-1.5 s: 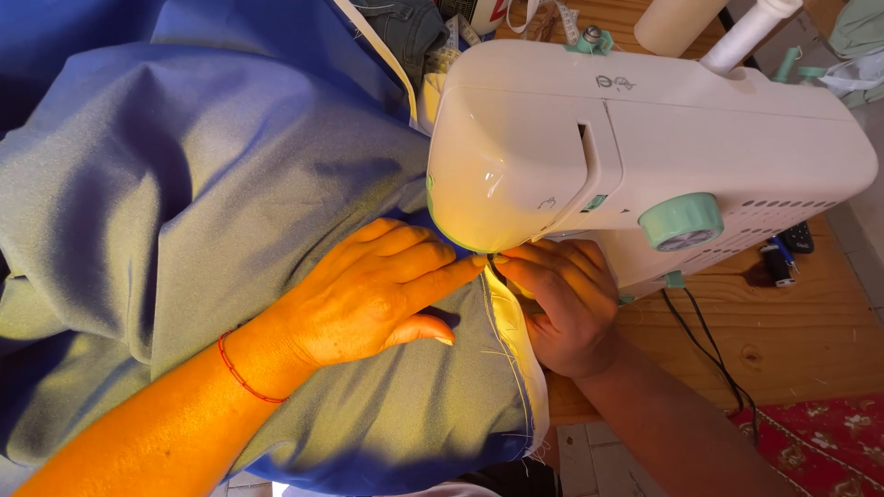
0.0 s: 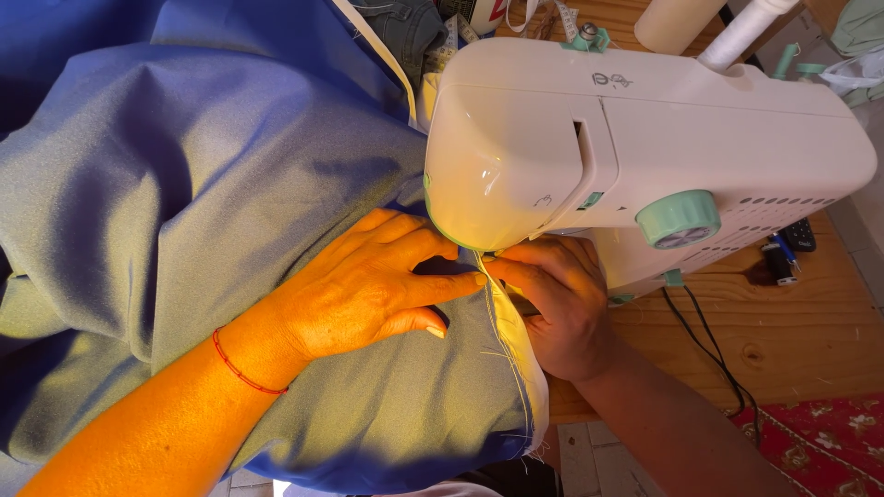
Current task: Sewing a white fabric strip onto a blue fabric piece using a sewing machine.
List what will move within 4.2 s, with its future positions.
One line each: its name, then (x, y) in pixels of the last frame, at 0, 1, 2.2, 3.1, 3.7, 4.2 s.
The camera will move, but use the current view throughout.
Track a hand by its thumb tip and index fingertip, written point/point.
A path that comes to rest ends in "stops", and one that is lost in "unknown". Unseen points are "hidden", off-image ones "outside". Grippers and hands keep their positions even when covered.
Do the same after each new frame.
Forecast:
left hand: (442, 343)/(478, 282) (429, 267)/(450, 247) (439, 164)/(436, 177) (454, 160)/(445, 156) (458, 310)/(467, 262) (452, 331)/(471, 267)
right hand: (487, 277)/(490, 263) (494, 280)/(482, 275) (494, 287)/(480, 271) (497, 285)/(478, 262) (514, 265)/(499, 248) (510, 271)/(487, 261)

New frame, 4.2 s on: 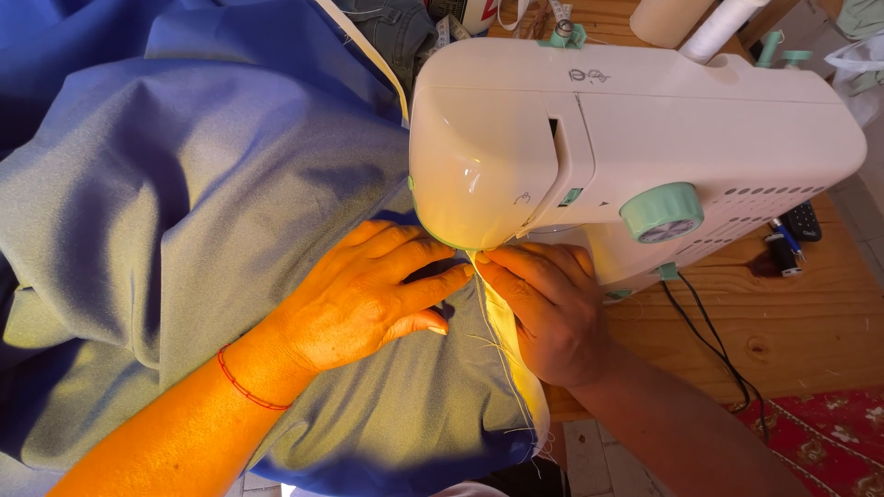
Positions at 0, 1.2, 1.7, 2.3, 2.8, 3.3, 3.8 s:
white fabric strip: (504, 327) (484, 330) (486, 330) (488, 328) (493, 328) (503, 326) (495, 332)
left hand: (449, 336)/(467, 271) (426, 171)/(425, 189) (436, 178)/(431, 187) (440, 173)/(432, 172) (445, 165)/(434, 157) (443, 328)/(450, 239) (457, 365)/(468, 276)
right hand: (506, 274)/(483, 264) (484, 298)/(471, 284) (489, 300)/(470, 282) (495, 288)/(472, 267) (493, 285)/(472, 261) (529, 334)/(530, 306) (488, 372)/(495, 302)

